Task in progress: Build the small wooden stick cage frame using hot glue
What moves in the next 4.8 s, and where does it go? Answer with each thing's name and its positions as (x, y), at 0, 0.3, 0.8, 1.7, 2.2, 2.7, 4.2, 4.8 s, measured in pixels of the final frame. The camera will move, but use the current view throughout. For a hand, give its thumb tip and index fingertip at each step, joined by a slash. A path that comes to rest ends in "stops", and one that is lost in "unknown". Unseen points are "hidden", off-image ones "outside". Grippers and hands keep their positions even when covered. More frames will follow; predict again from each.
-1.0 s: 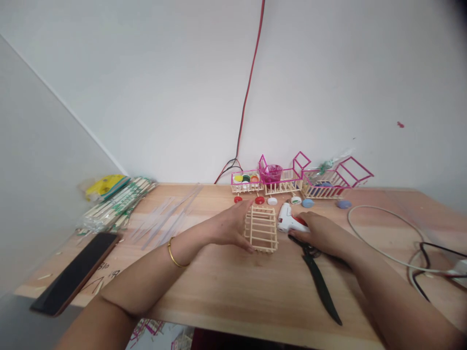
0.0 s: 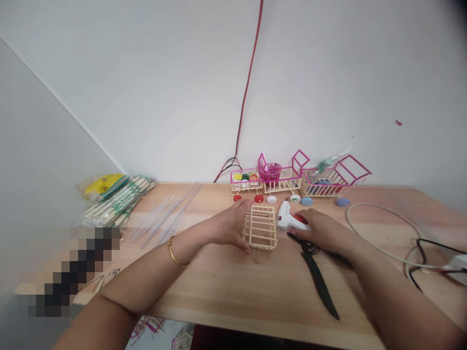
plastic pack of wrapped chopsticks: (113, 202) (113, 202) (113, 202) (113, 202) (113, 202) (113, 202) (123, 195) (138, 190)
left hand: (253, 253)/(264, 205) (255, 250)/(267, 203) (254, 246)/(266, 202) (253, 242)/(264, 204) (261, 247)/(271, 208) (246, 218)/(251, 193) (135, 197)/(107, 181) (146, 197)/(136, 187)
right hand: (291, 228)/(294, 221) (294, 215)/(295, 203) (275, 228)/(273, 200) (269, 240)/(266, 203) (270, 239)/(267, 200) (290, 209)/(294, 187) (300, 202)/(301, 195) (298, 204)/(298, 199)

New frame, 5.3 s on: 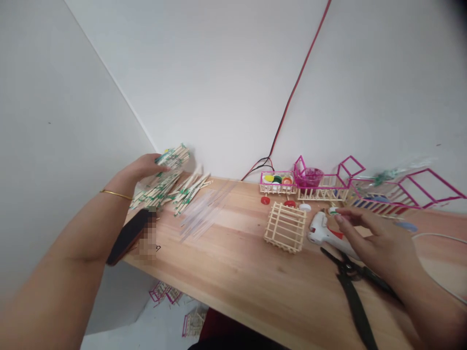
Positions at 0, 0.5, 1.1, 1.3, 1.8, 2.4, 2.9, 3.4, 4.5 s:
plastic pack of wrapped chopsticks: (162, 173) (163, 184) (154, 163) (160, 184) (156, 188) stops
bare wooden chopstick: hidden hidden hidden hidden hidden (243, 160) (326, 247) (356, 234) (447, 225)
bare wooden chopstick: hidden hidden hidden hidden hidden (243, 160) (326, 247) (356, 232) (435, 220)
clear chopstick wrapper: hidden hidden hidden hidden hidden (244, 157) (317, 250) (309, 247) (381, 160)
left hand: (169, 170)/(164, 165) (172, 181)/(167, 178) (155, 162)/(151, 157) (167, 182)/(163, 176) (203, 194)/(198, 194) (233, 174)/(236, 177) (301, 258)/(295, 275) (302, 252)/(302, 269) (373, 158)/(379, 156)
right hand: (340, 220)/(339, 214) (336, 220)/(333, 216) (333, 223)/(332, 219) (334, 222)/(332, 219) (335, 222)/(332, 220) (342, 219)/(336, 215) (327, 242)/(312, 247) (427, 211)/(387, 223) outside

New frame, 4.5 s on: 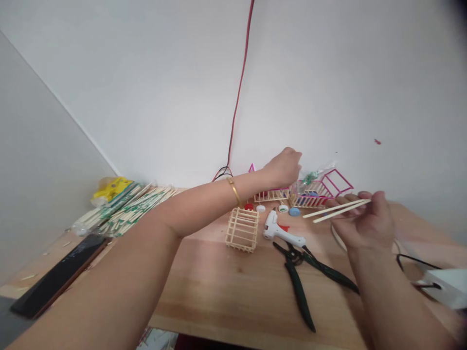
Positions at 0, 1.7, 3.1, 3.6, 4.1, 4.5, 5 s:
bare wooden chopstick: (341, 211) (333, 214) (295, 228) (272, 235) (272, 236) (270, 244) (270, 246)
bare wooden chopstick: (336, 208) (328, 212) (293, 224) (276, 232) (275, 232) (274, 241) (283, 247)
clear chopstick wrapper: (301, 167) (336, 162) (154, 343) hidden hidden hidden hidden
bunch of empty clear and green wrappers: (312, 176) (332, 166) outside hidden hidden hidden hidden
left hand: (295, 166)/(300, 164) (322, 173)/(325, 173) (155, 347)/(152, 349) (244, 259)/(246, 261) (242, 269)/(239, 268) (245, 280)/(242, 284) (243, 276)/(239, 277)
right hand: (383, 189)/(369, 202) (385, 185)/(366, 197) (321, 199)/(314, 209) (300, 214)/(287, 220) (282, 224)/(277, 223) (275, 236)/(273, 233) (270, 225)/(265, 221)

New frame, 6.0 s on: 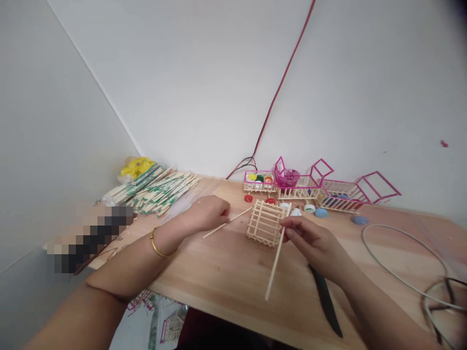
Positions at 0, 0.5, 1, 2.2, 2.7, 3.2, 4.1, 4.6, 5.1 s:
bare wooden chopstick: (279, 252) (269, 253) (264, 246) (263, 244) (262, 244) (262, 243) (264, 245) (273, 249) (273, 249)
left hand: (230, 222)/(225, 224) (275, 257)/(270, 265) (270, 249)/(268, 257) (266, 244)/(269, 250) (265, 244)/(267, 249) (264, 244)/(266, 250) (267, 247)/(269, 252) (274, 253)/(276, 257) (275, 252)/(277, 256)
right hand: (286, 230)/(280, 226) (271, 227)/(268, 228) (281, 204)/(276, 204) (273, 204)/(270, 204) (273, 203)/(270, 204) (273, 203)/(271, 205) (274, 203)/(271, 205) (281, 206)/(279, 209) (280, 205)/(279, 209)

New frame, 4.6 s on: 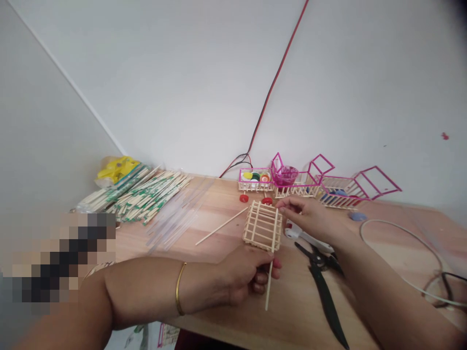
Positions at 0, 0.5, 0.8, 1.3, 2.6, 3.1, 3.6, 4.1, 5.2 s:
bare wooden chopstick: (272, 257) (273, 257) (273, 256) (273, 255) (277, 221) (256, 186) (269, 191) (296, 205) (311, 205)
dark-handled pruning shears: (318, 265) (318, 265) (318, 265) (318, 265) (318, 265) (318, 265) (321, 266) (345, 246) (332, 250)
left hand: (274, 262)/(277, 266) (275, 260)/(277, 265) (275, 257)/(277, 262) (275, 256)/(279, 262) (271, 239)/(267, 250) (251, 204)/(250, 215) (259, 213)/(258, 225) (283, 231)/(282, 245) (290, 228)/(290, 243)
right hand: (280, 208)/(277, 211) (279, 207)/(277, 211) (279, 207)/(278, 210) (279, 207)/(278, 209) (314, 176)/(309, 174) (313, 207)/(324, 217) (328, 295)/(344, 306) (374, 291)/(359, 288) (325, 271)/(320, 226)

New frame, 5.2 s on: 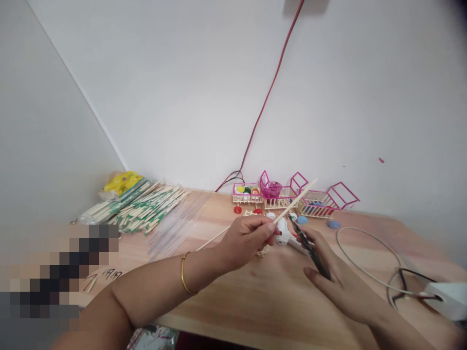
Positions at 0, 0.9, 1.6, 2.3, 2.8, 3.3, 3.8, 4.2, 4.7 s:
small wooden stick cage frame: (257, 216) (257, 216) (257, 216) (257, 216) (257, 216) (257, 216) (257, 216) (260, 226) (260, 231)
bare wooden chopstick: (288, 208) (296, 223) (309, 229) (276, 243) (213, 228) (251, 199) (259, 212) (264, 223) hidden
dark-handled pruning shears: (309, 247) (290, 247) (296, 260) (301, 270) (290, 286) (284, 282) stops
left hand: (275, 225)/(276, 239) (278, 240)/(278, 254) (290, 275)/(301, 228) (274, 263)/(295, 243) (219, 225)/(228, 221) (252, 210)/(253, 215) (277, 267)/(270, 261) (271, 254)/(271, 213) (270, 254)/(273, 217)
right hand: (305, 264)/(298, 227) (299, 268)/(285, 234) (312, 284)/(282, 242) (318, 296)/(286, 256) (307, 305)/(284, 268) (291, 272)/(281, 246) (273, 232)/(261, 228) (271, 228)/(262, 225) (269, 226)/(259, 225)

